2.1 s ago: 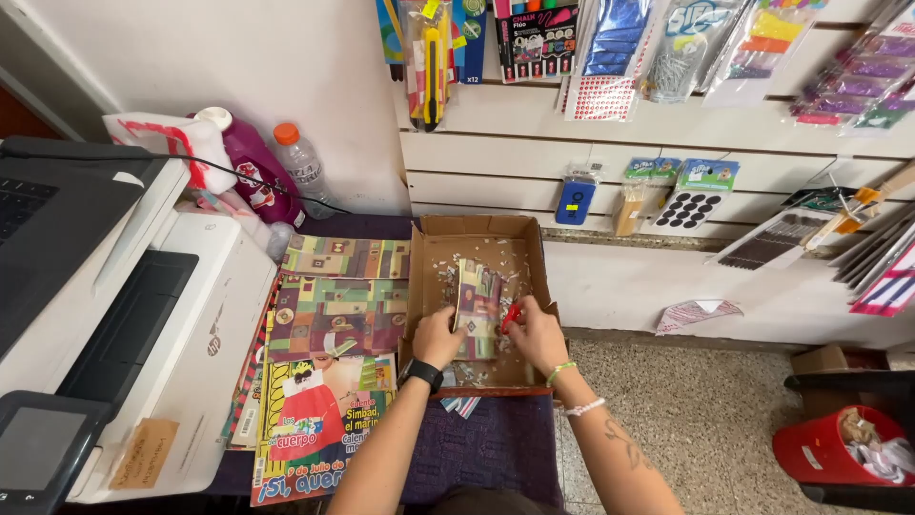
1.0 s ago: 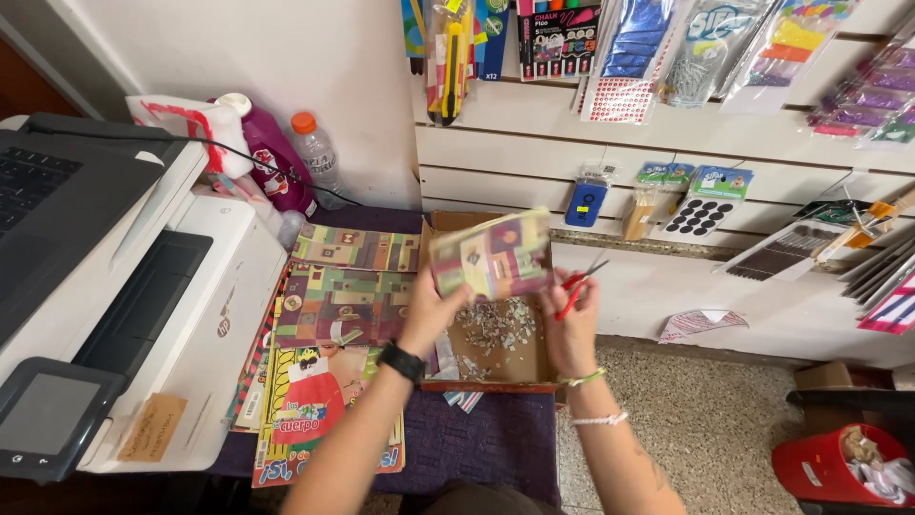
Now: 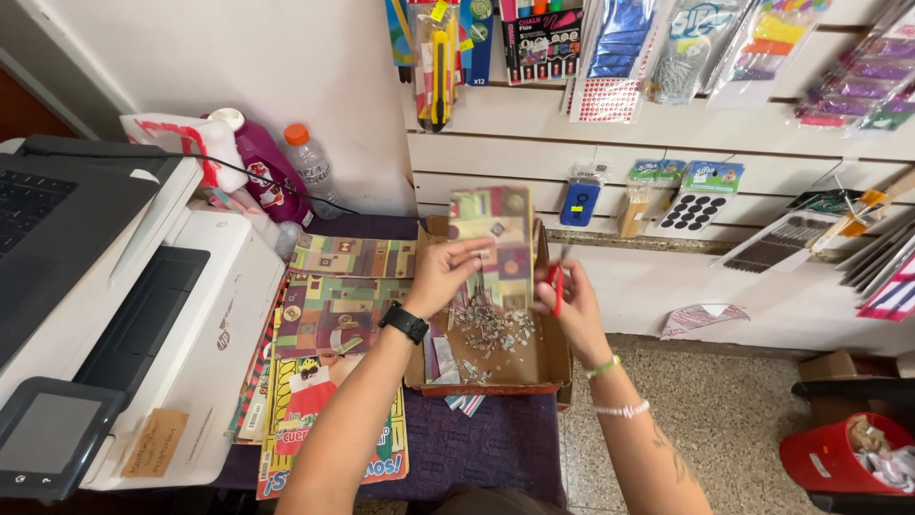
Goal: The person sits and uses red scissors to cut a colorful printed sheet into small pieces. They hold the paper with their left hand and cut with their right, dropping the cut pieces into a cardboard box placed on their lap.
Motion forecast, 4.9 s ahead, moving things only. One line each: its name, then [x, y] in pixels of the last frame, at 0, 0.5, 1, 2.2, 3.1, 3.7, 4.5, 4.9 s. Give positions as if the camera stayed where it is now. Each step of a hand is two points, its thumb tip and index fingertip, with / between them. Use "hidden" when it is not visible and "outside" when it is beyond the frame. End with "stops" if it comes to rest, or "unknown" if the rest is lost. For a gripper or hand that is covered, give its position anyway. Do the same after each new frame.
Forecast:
red-handled scissors: [559, 278] [517, 332] [517, 331] [509, 335] [514, 320] [511, 348] [515, 324] [513, 309]
left hand: [477, 266]/[491, 236] [485, 260]/[492, 228] [486, 264]/[494, 234] [484, 264]/[480, 237] [486, 274]/[494, 246] [482, 257]/[474, 228] [488, 263]/[482, 234] [489, 261]/[485, 234]
right hand: [539, 282]/[548, 262] [504, 355]/[500, 338] [499, 351]/[505, 348] [494, 348]/[496, 350] [493, 336]/[506, 347] [497, 372]/[496, 359] [497, 341]/[509, 349] [490, 325]/[513, 345]

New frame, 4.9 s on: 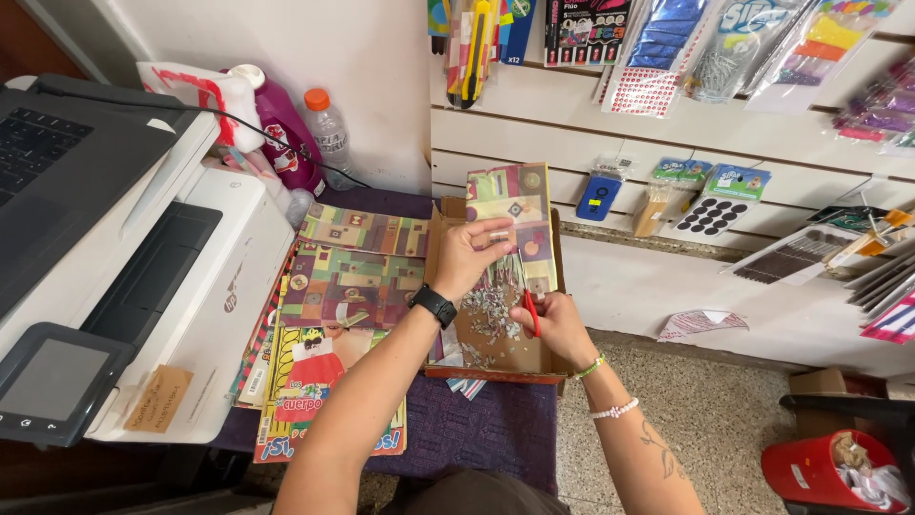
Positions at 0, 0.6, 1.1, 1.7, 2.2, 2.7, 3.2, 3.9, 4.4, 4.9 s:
red-handled scissors: [529, 299] [523, 329] [528, 311] [534, 296] [535, 292] [529, 332] [530, 316] [534, 306] stops
folded green and purple patterned paper: [512, 229] [497, 214] [504, 222] [511, 222] [513, 222] [491, 211] [503, 217] [509, 224] stops
left hand: [510, 249]/[508, 221] [499, 235]/[493, 208] [503, 242]/[500, 212] [509, 245]/[507, 217] [508, 245]/[506, 216] [497, 227]/[492, 202] [503, 233]/[506, 211] [512, 240]/[513, 220] [515, 244]/[516, 224] [517, 245]/[513, 222]
right hand: [505, 313]/[525, 335] [509, 352]/[513, 338] [507, 333]/[519, 330] [512, 312]/[522, 316] [513, 308]/[525, 314] [509, 349]/[510, 339] [512, 336]/[514, 323] [511, 321]/[524, 328] [512, 315]/[528, 327] [511, 324]/[527, 332]

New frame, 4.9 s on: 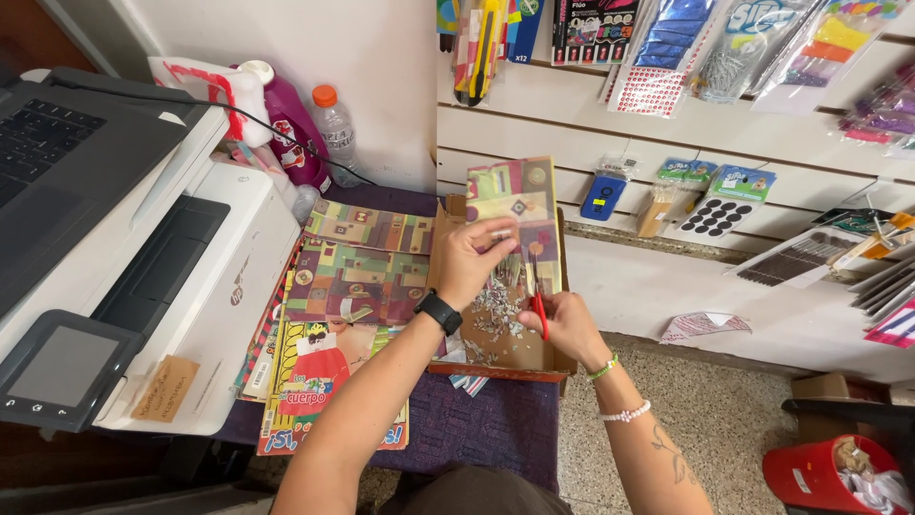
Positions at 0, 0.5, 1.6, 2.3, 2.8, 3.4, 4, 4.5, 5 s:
red-handled scissors: [538, 302] [574, 293] [561, 269] [584, 274] [581, 275] [546, 329] [531, 312] [533, 313] [537, 309]
folded green and purple patterned paper: [515, 223] [494, 214] [517, 268] [535, 266] [534, 266] [495, 223] [497, 222] [501, 227] [506, 230]
left hand: [520, 241]/[516, 218] [493, 227]/[490, 213] [524, 278]/[516, 253] [508, 267]/[489, 235] [526, 279]/[540, 254] [498, 227]/[502, 195] [499, 229]/[504, 197] [500, 231]/[509, 201] [505, 234]/[513, 204]
right hand: [513, 319]/[528, 328] [538, 290]/[563, 261] [523, 275]/[540, 255] [547, 280]/[555, 267] [544, 282]/[545, 268] [527, 348]/[528, 338] [508, 335]/[514, 325] [512, 332]/[519, 326] [513, 326]/[523, 330]

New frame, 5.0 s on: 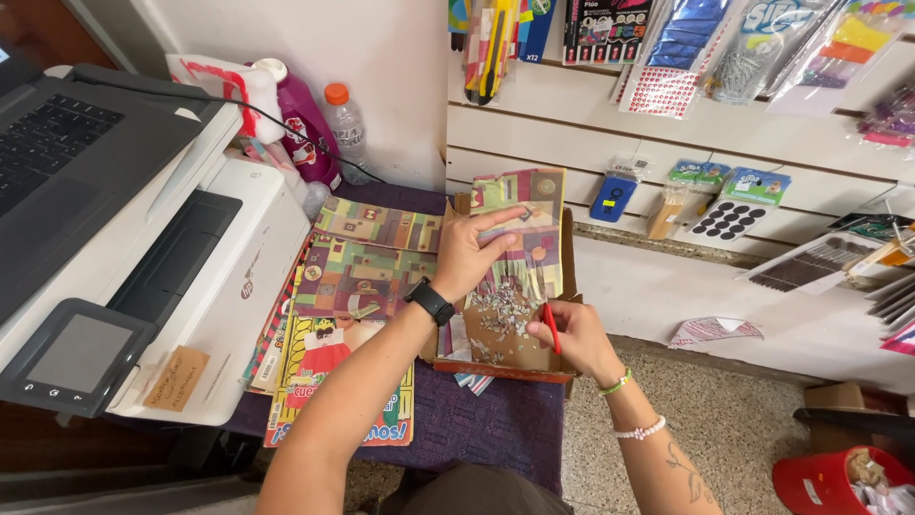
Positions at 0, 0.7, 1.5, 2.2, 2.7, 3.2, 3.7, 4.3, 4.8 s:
red-handled scissors: [548, 312] [550, 313] [545, 319] [551, 312] [546, 318] [545, 323] [552, 315] [553, 311] [550, 333]
left hand: [516, 235]/[525, 205] [520, 248]/[531, 217] [510, 235]/[514, 203] [516, 240]/[525, 211] [510, 235]/[517, 205] [506, 236]/[512, 204] [509, 238]/[516, 207] [515, 242]/[524, 214] [502, 233]/[505, 202]
right hand: [523, 328]/[532, 333] [521, 318]/[536, 326] [521, 338]/[531, 335] [525, 328]/[542, 334] [524, 336]/[535, 337] [526, 344]/[532, 334] [528, 332]/[539, 334] [528, 327]/[542, 335] [531, 356]/[535, 339]

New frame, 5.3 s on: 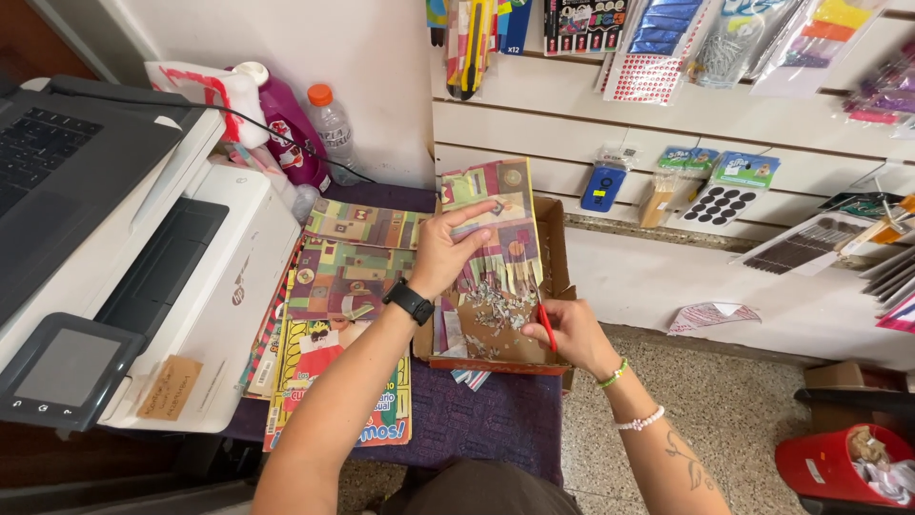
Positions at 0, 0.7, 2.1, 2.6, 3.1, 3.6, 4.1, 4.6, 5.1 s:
red-handled scissors: [542, 312] [546, 304] [543, 305] [544, 294] [554, 288] [571, 244] [553, 244] [539, 305] [536, 296]
folded green and purple patterned paper: [490, 225] [501, 232] [492, 228] [492, 229] [483, 200] [513, 229] [494, 248] [480, 228] [470, 231]
left hand: [493, 231]/[497, 200] [501, 237]/[509, 207] [492, 232]/[497, 202] [496, 233]/[501, 203] [471, 209]/[477, 179] [493, 268]/[490, 228] [477, 270]/[492, 246] [460, 254]/[468, 218] [453, 256]/[461, 221]
right hand: [524, 331]/[535, 330] [522, 319]/[535, 322] [519, 323]/[530, 324] [520, 305]/[537, 317] [528, 291]/[526, 278] [529, 231]/[551, 209] [507, 252]/[522, 216] [514, 320]/[514, 309] [511, 308]/[522, 316]

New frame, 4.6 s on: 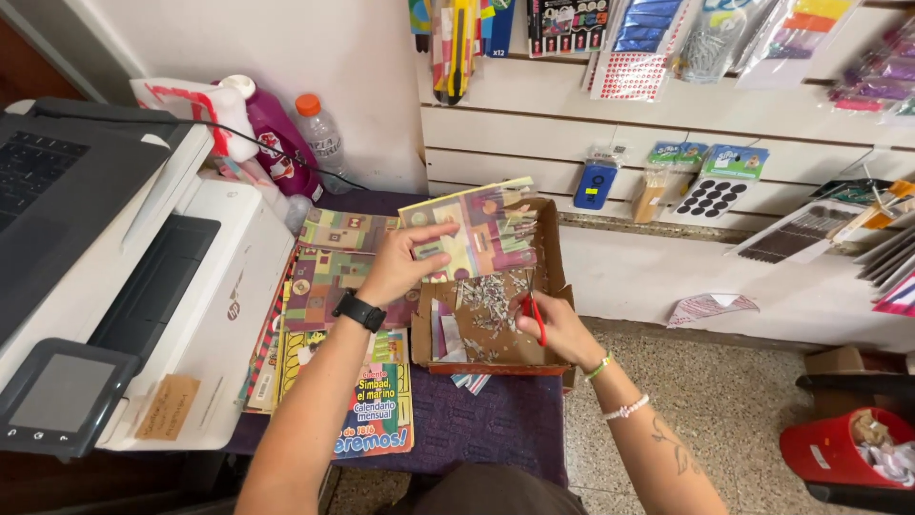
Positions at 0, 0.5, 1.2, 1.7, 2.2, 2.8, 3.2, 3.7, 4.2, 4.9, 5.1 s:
red-handled scissors: [533, 305] [530, 296] [526, 293] [527, 300] [529, 290] [530, 286] [527, 298] [531, 286] [541, 269] [543, 247] [559, 241]
folded green and purple patterned paper: [470, 232] [461, 235] [465, 240] [462, 240] [468, 254] [471, 260] [465, 255] [456, 249] [444, 222] [434, 212] [417, 226]
left hand: [452, 258]/[458, 222] [445, 260]/[451, 225] [448, 267]/[454, 230] [446, 266]/[451, 229] [451, 278]/[460, 242] [451, 282]/[461, 247] [447, 278]/[453, 241] [436, 275]/[439, 236] [416, 257]/[418, 218] [406, 251]/[400, 210] [399, 257]/[389, 214]
right hand: [510, 321]/[509, 310] [506, 309]/[517, 317] [502, 305]/[512, 312] [505, 311]/[507, 309] [503, 301]/[521, 319] [505, 295]/[520, 311] [521, 290]/[497, 319] [512, 290]/[509, 309] [502, 274]/[516, 247] [505, 251]/[523, 238] [520, 246]/[539, 235]

